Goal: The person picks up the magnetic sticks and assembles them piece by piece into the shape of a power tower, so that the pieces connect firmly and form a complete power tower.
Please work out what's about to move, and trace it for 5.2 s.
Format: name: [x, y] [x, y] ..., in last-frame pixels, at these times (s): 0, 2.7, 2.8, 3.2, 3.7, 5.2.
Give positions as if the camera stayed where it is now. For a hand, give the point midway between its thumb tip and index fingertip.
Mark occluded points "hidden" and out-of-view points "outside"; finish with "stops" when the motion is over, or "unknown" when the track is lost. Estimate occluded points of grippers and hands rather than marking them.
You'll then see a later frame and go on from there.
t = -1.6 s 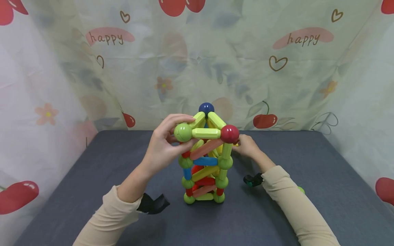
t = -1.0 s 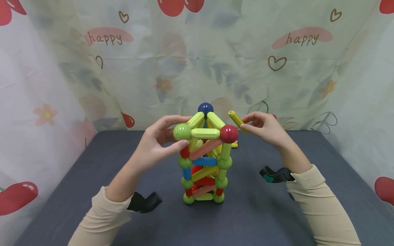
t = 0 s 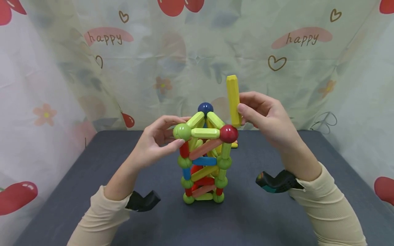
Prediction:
long yellow magnetic stick: [233, 100] [221, 102] stops
long yellow magnetic stick: [234, 145] hidden hidden hidden [227, 92] [206, 89]
right hand: [234, 105] [229, 141] [229, 138] [228, 117] [225, 97] [210, 95]

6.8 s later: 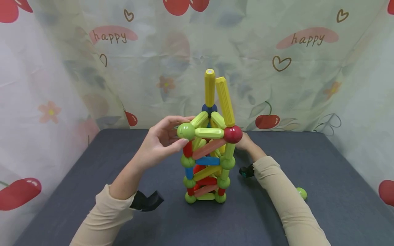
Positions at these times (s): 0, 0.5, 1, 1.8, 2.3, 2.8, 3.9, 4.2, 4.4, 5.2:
long pink magnetic stick: hidden hidden hidden [258, 96] [229, 104] [201, 107] [195, 102] stops

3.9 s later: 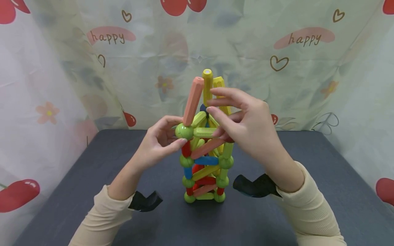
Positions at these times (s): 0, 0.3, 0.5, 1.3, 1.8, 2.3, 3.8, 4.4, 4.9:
green magnetic ball: hidden hidden hidden [297, 192] [286, 175] [257, 104] [210, 69] stops
left hand: [186, 131] [187, 132] [188, 135] [189, 135] [189, 135] [189, 135] [191, 115] stops
right hand: [209, 104] [242, 115] [256, 128] [292, 187] [281, 172] [256, 106] [213, 71] stops

